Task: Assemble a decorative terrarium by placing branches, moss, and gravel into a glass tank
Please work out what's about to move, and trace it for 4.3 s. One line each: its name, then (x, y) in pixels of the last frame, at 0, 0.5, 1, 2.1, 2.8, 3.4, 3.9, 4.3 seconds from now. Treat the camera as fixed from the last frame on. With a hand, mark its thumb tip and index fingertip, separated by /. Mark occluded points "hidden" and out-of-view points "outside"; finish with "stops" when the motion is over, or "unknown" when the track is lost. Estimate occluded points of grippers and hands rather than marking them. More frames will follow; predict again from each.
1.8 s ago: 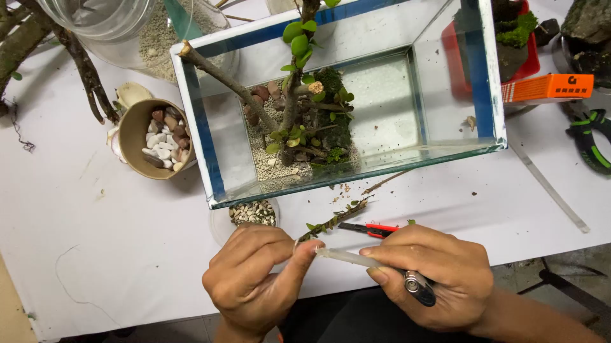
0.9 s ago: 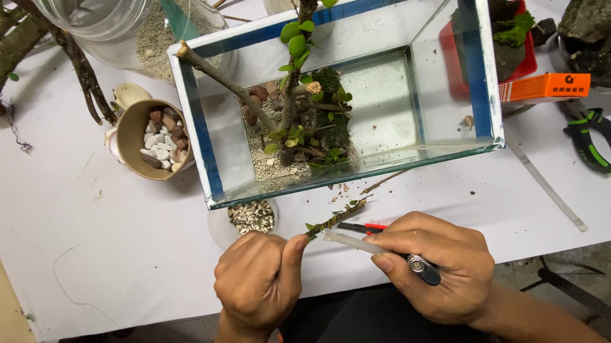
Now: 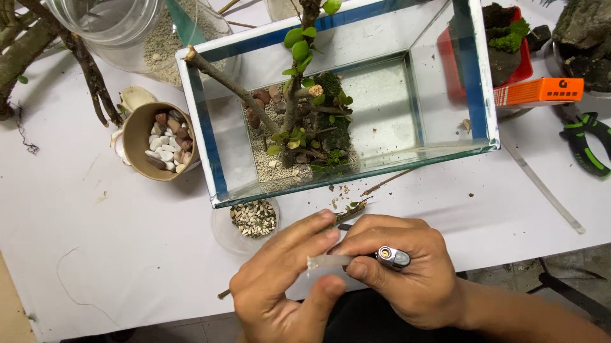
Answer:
translucent hot glue stick: (336, 261) (277, 169) (271, 140) (270, 144) (270, 144) (266, 148) stops
blue lighter with metal top: (393, 257) (503, 182) (362, 96) (329, 116) (327, 117) stops
left hand: (337, 281)/(333, 231) (246, 171)/(258, 152) (262, 142)/(264, 147) (271, 148)/(268, 141) (272, 147)/(269, 142) (272, 152)/(252, 163) (270, 151)/(253, 166) (272, 150)/(258, 163)
right hand: (350, 266)/(339, 256) (552, 156)/(424, 166) (342, 112)/(366, 111) (326, 127)/(377, 132) (328, 127)/(378, 133) (319, 140)/(371, 139) (324, 130)/(372, 133) (321, 136)/(376, 134)

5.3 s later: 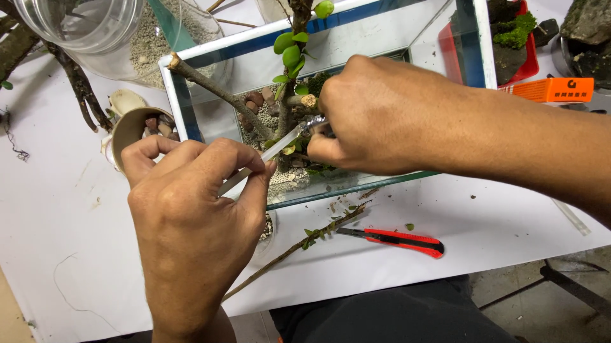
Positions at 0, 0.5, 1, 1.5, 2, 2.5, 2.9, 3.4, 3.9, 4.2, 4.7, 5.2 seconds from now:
translucent hot glue stick: (263, 158) (262, 159) (262, 159) (262, 159) (261, 160) (268, 155) (271, 155) (286, 138) (296, 127) stops
blue lighter with metal top: (320, 123) (319, 125) (319, 121) (319, 126) (325, 125) (331, 96) (338, 114) (337, 119) (338, 123) stops
left hand: (256, 160)/(256, 172) (255, 162)/(255, 174) (258, 163)/(258, 173) (257, 160)/(256, 174) (265, 157)/(263, 166) (275, 156)/(269, 159) (284, 150)/(267, 165) (273, 137)/(264, 177) (272, 134)/(268, 180) (272, 135)/(266, 174) (282, 134)/(268, 164) (284, 136)/(270, 161)
right hand: (318, 137)/(368, 135) (319, 140)/(371, 138) (316, 135)/(370, 131) (316, 141)/(371, 137) (320, 146)/(370, 131) (355, 112)/(343, 96) (358, 128)/(315, 101) (367, 126)/(327, 118) (367, 131)/(318, 119) (367, 128)/(323, 123) (366, 130)/(325, 126) (364, 133)/(350, 132)

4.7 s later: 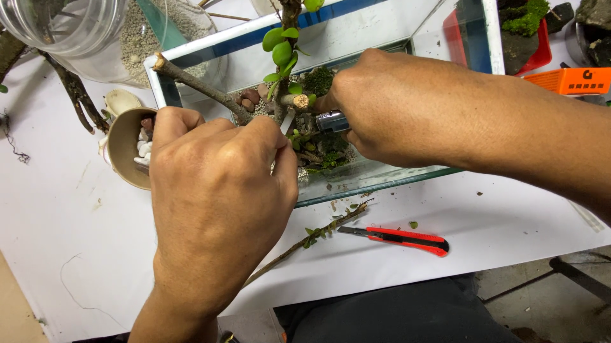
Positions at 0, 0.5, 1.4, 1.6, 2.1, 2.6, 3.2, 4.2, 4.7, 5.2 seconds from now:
translucent hot glue stick: (285, 125) (284, 126) (294, 118) (294, 118) (295, 112) (299, 116) (299, 115) (270, 161) (266, 159) (263, 160)
blue lighter with metal top: (333, 121) (333, 122) (332, 123) (332, 123) (331, 124) (331, 124) (331, 123) (329, 114) (322, 121) (316, 119)
left hand: (274, 135)/(259, 168) (276, 137)/(261, 164) (270, 130)/(267, 178) (270, 129)/(266, 174) (262, 131)/(275, 171) (282, 123)/(273, 176) (275, 138)/(270, 168) (259, 153)/(263, 182) (258, 149)/(260, 177) (260, 149)/(258, 175)
right hand: (363, 128)/(322, 124) (362, 131)/(348, 130) (360, 131)/(371, 131) (356, 133)/(351, 128) (353, 132)/(364, 130) (354, 131)/(358, 131) (357, 130)/(361, 130) (320, 141)/(376, 128) (319, 133)/(371, 128) (320, 134)/(364, 131)

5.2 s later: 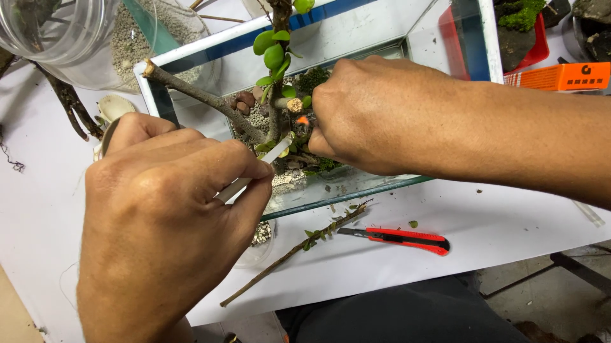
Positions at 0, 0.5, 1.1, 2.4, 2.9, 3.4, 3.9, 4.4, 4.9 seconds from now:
translucent hot glue stick: (256, 168) (256, 172) (248, 176) (172, 275) (230, 238) (189, 222) (203, 230) (204, 232) (212, 229)
blue lighter with metal top: (311, 122) (314, 126) (310, 129) (323, 119) (325, 116) (325, 116) (325, 120) stops
left hand: (253, 156)/(251, 184) (260, 157)/(255, 189) (264, 161)/(259, 183) (204, 255)/(157, 278) (252, 237)/(233, 248) (219, 225)/(207, 237) (229, 222)/(202, 241) (225, 225)/(210, 228) (230, 222)/(213, 230)
right hand: (315, 138)/(360, 133) (310, 138)/(358, 131) (316, 141)/(361, 138) (328, 141)/(369, 123) (336, 136)/(368, 113) (335, 134)/(370, 115) (338, 135)/(368, 115) stops

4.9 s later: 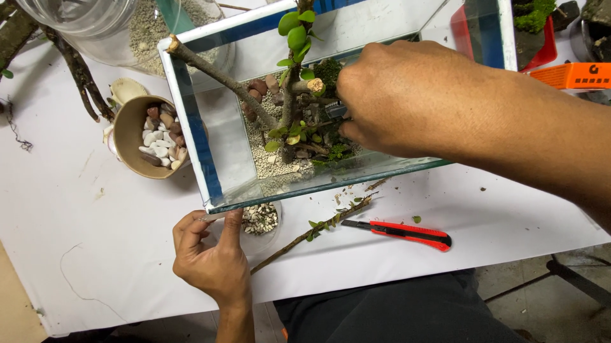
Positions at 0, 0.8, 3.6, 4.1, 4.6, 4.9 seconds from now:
translucent hot glue stick: (216, 216) (200, 211) stops
curved metal tweezers: hidden hidden (390, 178) (375, 180) (359, 181) (354, 183)
left hand: (237, 208)/(219, 215) (229, 204)/(202, 207) unknown
right hand: (351, 126)/(382, 108) (350, 127)/(381, 110) (397, 187)/(399, 169) (375, 189)/(367, 168) (392, 188)/(360, 163) (371, 195)/(356, 178)

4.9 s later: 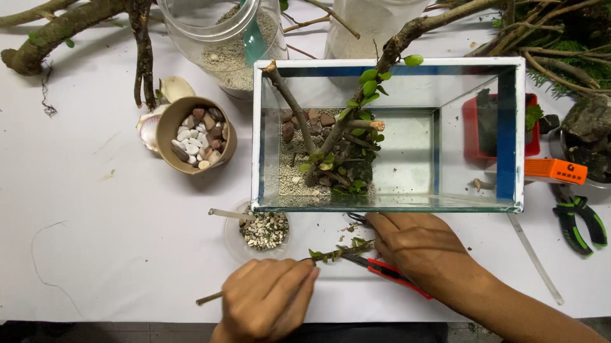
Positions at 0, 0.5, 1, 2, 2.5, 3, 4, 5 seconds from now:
curved metal tweezers: (363, 220) (372, 225) (390, 223) (374, 231) (375, 232) (378, 234) (439, 168) (374, 144)
left hand: (316, 267)/(308, 266) (361, 257)/(352, 252) (358, 256)/(346, 253) (357, 254)/(346, 250) (354, 253)/(346, 251) (354, 252)/(346, 250) (347, 232)/(304, 250) (357, 182)/(305, 193)
right hand: (376, 235)/(365, 216) (376, 235)/(381, 231) (398, 245)/(393, 230) (393, 259)/(373, 233) (399, 258)/(376, 236) (396, 260)/(374, 237) (457, 188)/(443, 164) (389, 152)/(404, 150)

